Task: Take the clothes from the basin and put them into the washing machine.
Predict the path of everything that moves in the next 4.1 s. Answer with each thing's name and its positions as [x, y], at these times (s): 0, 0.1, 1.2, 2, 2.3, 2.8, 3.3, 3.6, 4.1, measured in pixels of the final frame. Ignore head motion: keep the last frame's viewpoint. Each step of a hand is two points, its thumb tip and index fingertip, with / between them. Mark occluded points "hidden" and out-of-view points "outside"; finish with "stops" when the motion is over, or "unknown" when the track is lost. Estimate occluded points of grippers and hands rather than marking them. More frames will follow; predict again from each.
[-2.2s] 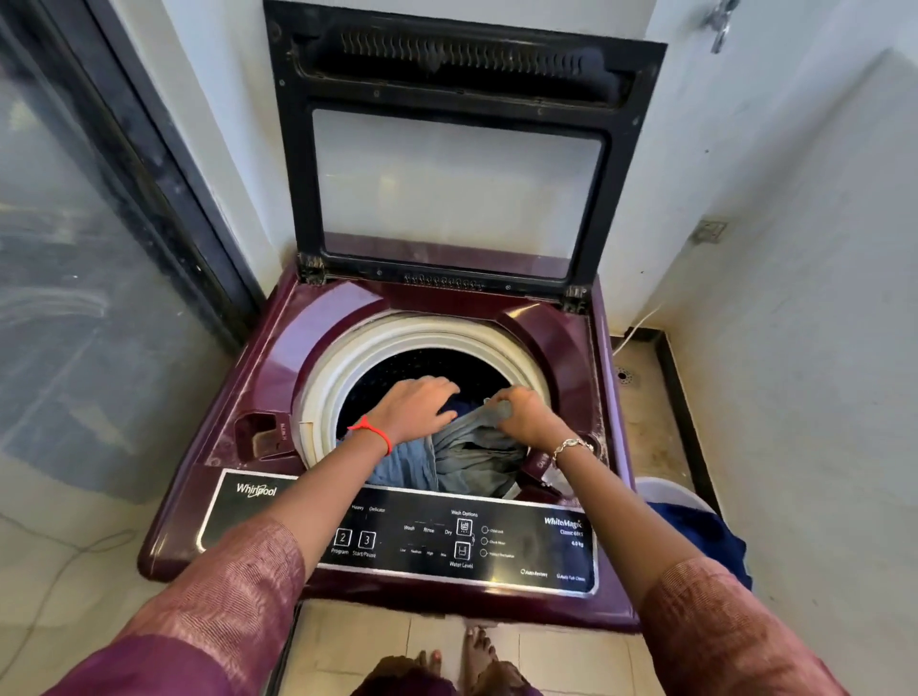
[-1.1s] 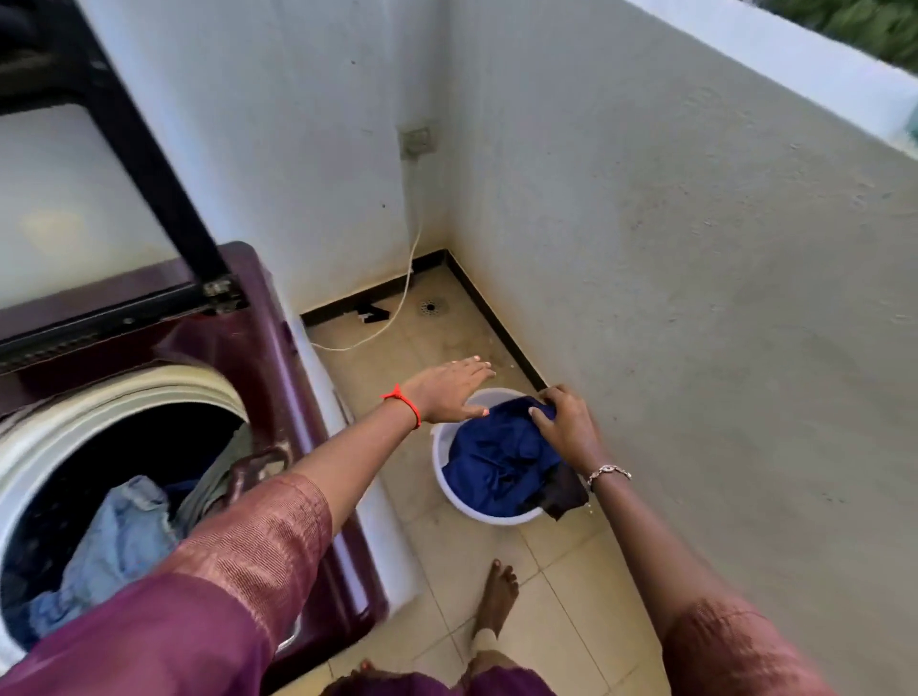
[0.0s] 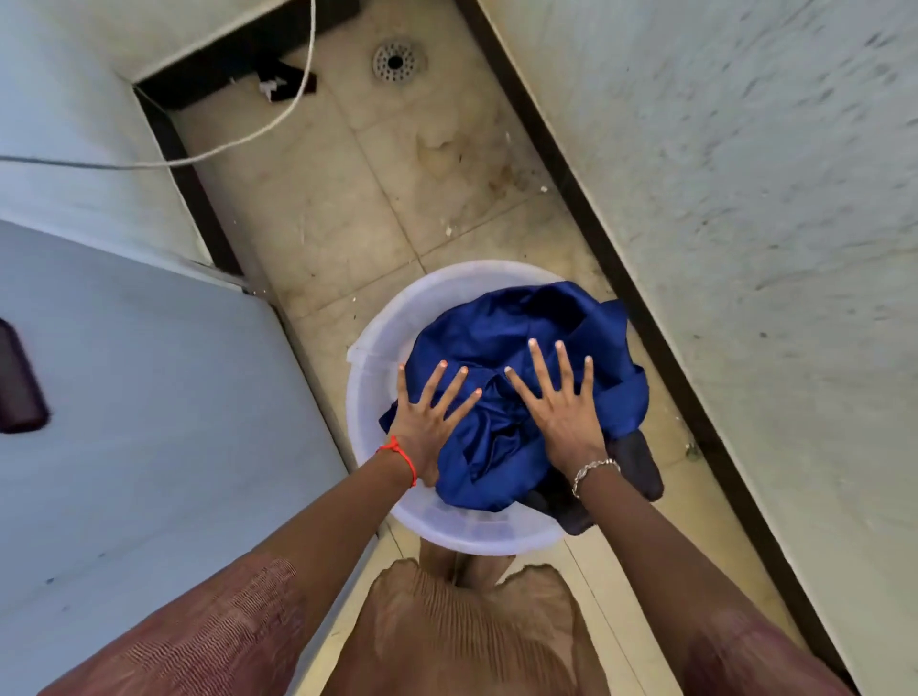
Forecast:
blue satin garment: [509, 385] [503, 384] [553, 407] hidden hidden hidden hidden hidden hidden
left hand: [448, 468]/[476, 380] [447, 464]/[473, 376] [408, 412]/[462, 360] unknown
right hand: [551, 420]/[512, 361] [542, 409]/[507, 352] [588, 409]/[543, 340] unknown

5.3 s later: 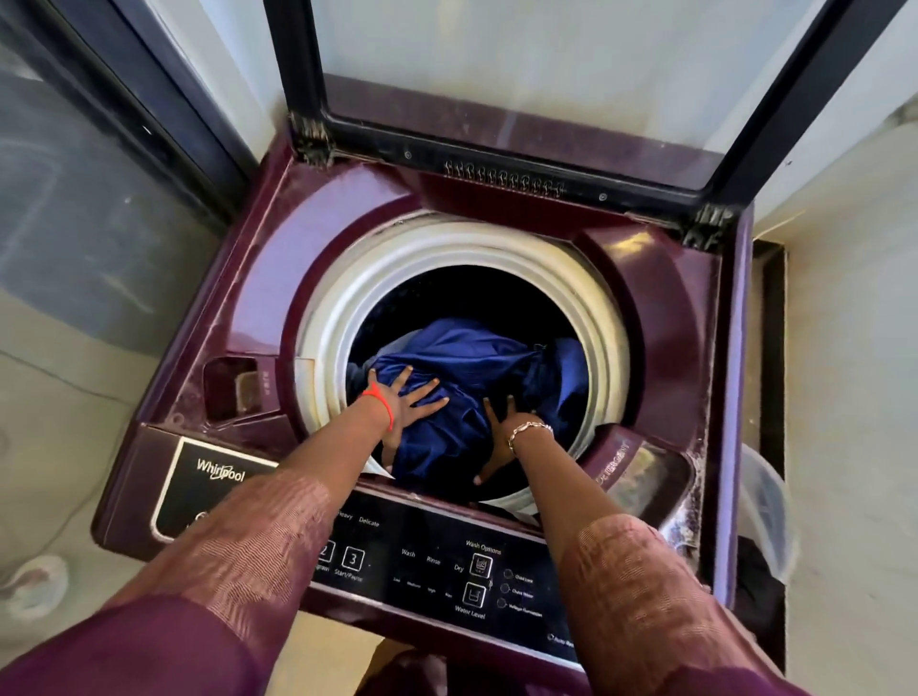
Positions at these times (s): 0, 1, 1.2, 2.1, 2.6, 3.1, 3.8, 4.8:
blue satin garment: [462, 390] [504, 435] stops
dark brown garment with white print: [757, 588] [757, 588] [757, 588] [757, 588] [757, 588] [700, 505] [724, 508] outside
left hand: [384, 468]/[442, 397] [674, 434]/[702, 393] [800, 498]/[868, 433] [744, 532]/[771, 493] [654, 518]/[698, 490] [628, 502]/[674, 486] [664, 487]/[682, 494] outside
right hand: [480, 480]/[486, 393] [719, 454]/[725, 418] [863, 506]/[882, 467] [797, 596]/[811, 565] [688, 569]/[708, 534] [676, 535]/[676, 494] [701, 522]/[689, 501] outside

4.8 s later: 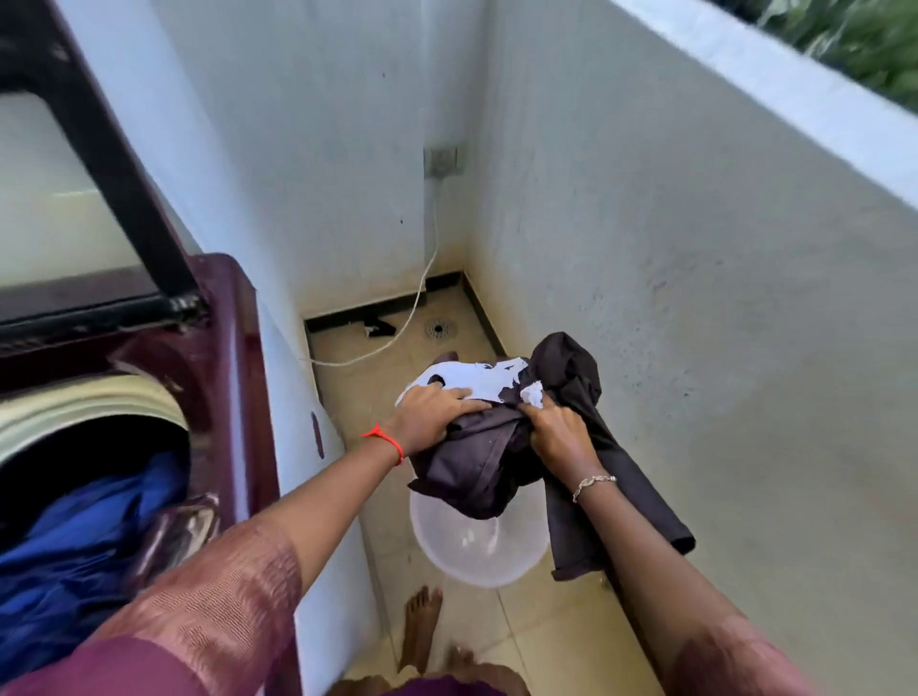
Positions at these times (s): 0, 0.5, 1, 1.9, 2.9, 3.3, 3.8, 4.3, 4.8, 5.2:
dark brown garment with white print: [509, 438] [426, 427] [12, 516] outside [96, 533] [66, 534] [66, 522] [75, 518] [31, 536] [31, 536]
left hand: [438, 411]/[489, 399] [296, 391]/[379, 349] outside outside [54, 538]/[67, 500] outside outside/[14, 501] outside/[35, 534] outside/[3, 499] [56, 492]/[77, 438]
right hand: [541, 423]/[520, 404] [483, 376]/[440, 335] [97, 363]/[7, 304] outside [126, 495]/[103, 457] [112, 484]/[119, 433] [99, 561]/[174, 512] [79, 593]/[175, 511] [59, 553]/[112, 478] [75, 474]/[111, 425]

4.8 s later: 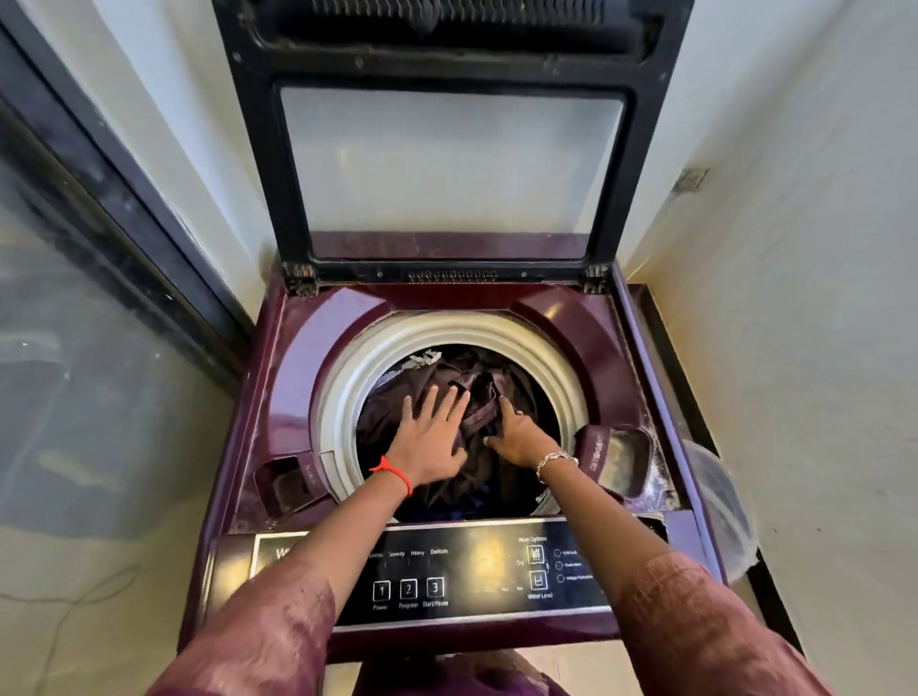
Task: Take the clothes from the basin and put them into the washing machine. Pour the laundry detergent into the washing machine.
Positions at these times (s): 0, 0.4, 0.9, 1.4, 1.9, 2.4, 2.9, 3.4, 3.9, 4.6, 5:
orange Tide detergent packet: hidden hidden outside outside outside outside outside outside [752, 287] [510, 358] [477, 368]
metal spoon: hidden hidden hidden outside outside outside outside outside [737, 163] [435, 298] [427, 371]
left hand: [464, 447]/[465, 388] [565, 393]/[572, 358] outside outside outside outside outside outside [706, 285]/[708, 281] [502, 351]/[537, 371] [472, 352]/[498, 355]
right hand: [483, 439]/[505, 393] [583, 384]/[594, 354] outside outside outside outside outside outside [805, 251]/[771, 239] [511, 317]/[503, 330] [423, 364]/[427, 336]

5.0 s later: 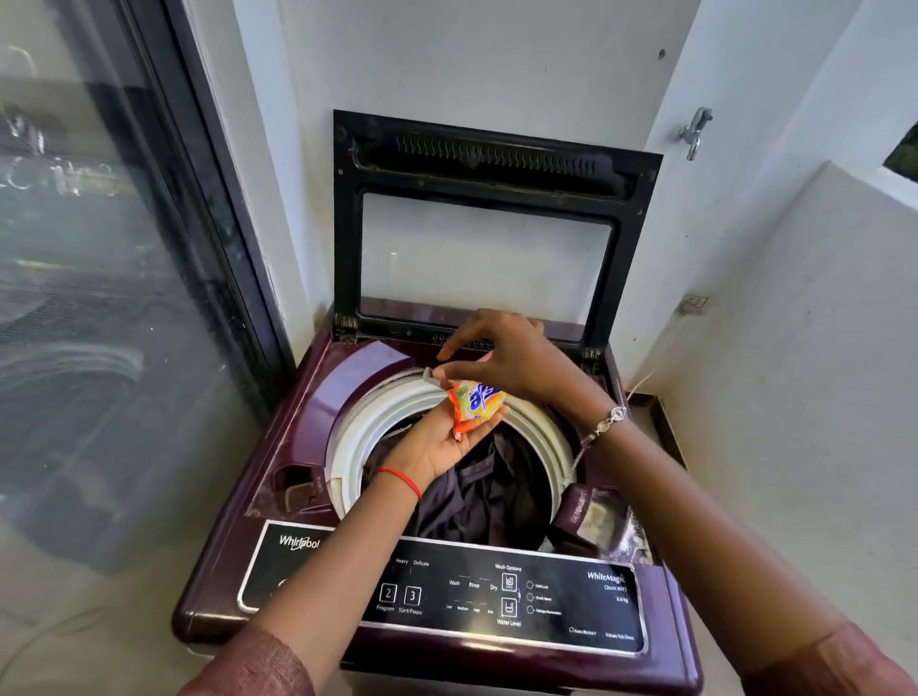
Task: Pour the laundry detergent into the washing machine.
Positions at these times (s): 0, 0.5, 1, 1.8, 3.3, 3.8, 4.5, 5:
orange Tide detergent packet: [476, 403] [464, 395] [475, 410] [502, 416] [532, 448] [537, 453] stops
metal spoon: [435, 377] [473, 374] [492, 402] [526, 425] [597, 471] [624, 483] [667, 540] [649, 515]
left hand: [473, 386]/[494, 390] [448, 380]/[478, 390] [454, 392]/[484, 394] [477, 398]/[499, 405] [502, 423]/[519, 436] [510, 429]/[531, 445] stops
right hand: [433, 367]/[439, 353] [466, 377]/[466, 378] [507, 388]/[501, 394] [548, 434]/[527, 425] [637, 491]/[653, 482] [673, 509]/[691, 500] [706, 561]/[707, 556] [666, 530]/[655, 518]

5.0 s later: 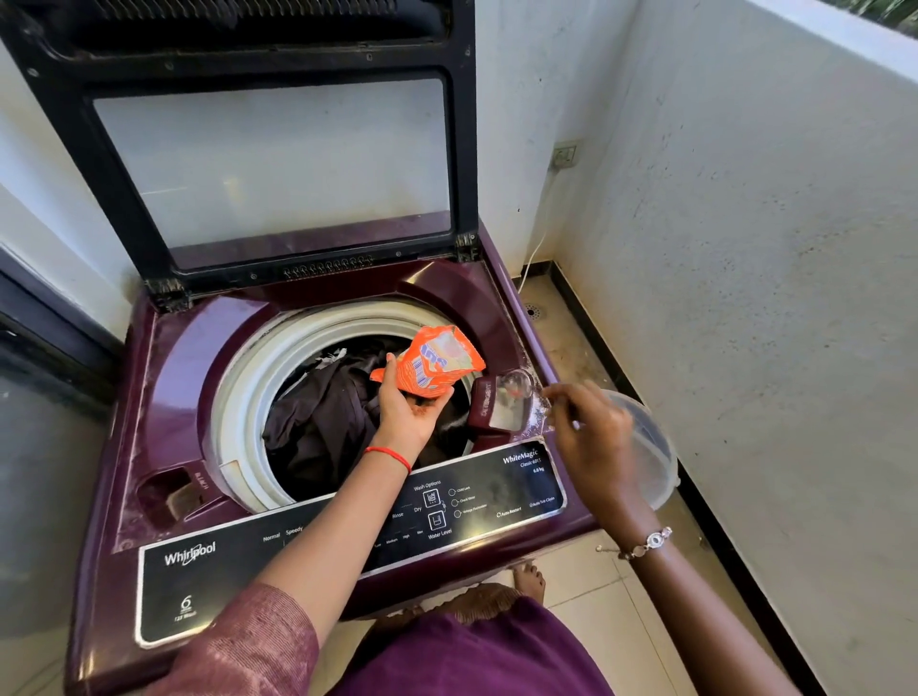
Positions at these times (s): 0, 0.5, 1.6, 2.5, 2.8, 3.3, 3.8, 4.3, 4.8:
orange Tide detergent packet: [435, 362] [445, 357] [444, 348] [433, 355] [433, 357] [435, 354] [446, 341] [465, 357] [496, 293]
metal spoon: [539, 392] [477, 368] [506, 366] [563, 390] [548, 409] [517, 331] [499, 323] hidden hidden
left hand: [398, 352]/[424, 361] [409, 343]/[436, 349] [404, 335]/[429, 344] [395, 340]/[420, 352] [396, 343]/[420, 353] [398, 340]/[425, 354] [415, 329]/[452, 346] [469, 322]/[501, 372] [441, 274]/[479, 312]
right hand: [558, 399]/[545, 392] [503, 373]/[487, 366] [543, 366]/[545, 358] [618, 395]/[615, 386] [565, 404]/[554, 399] [576, 338]/[567, 328] [466, 378]/[474, 312] [469, 349]/[446, 303] [516, 284]/[520, 278]

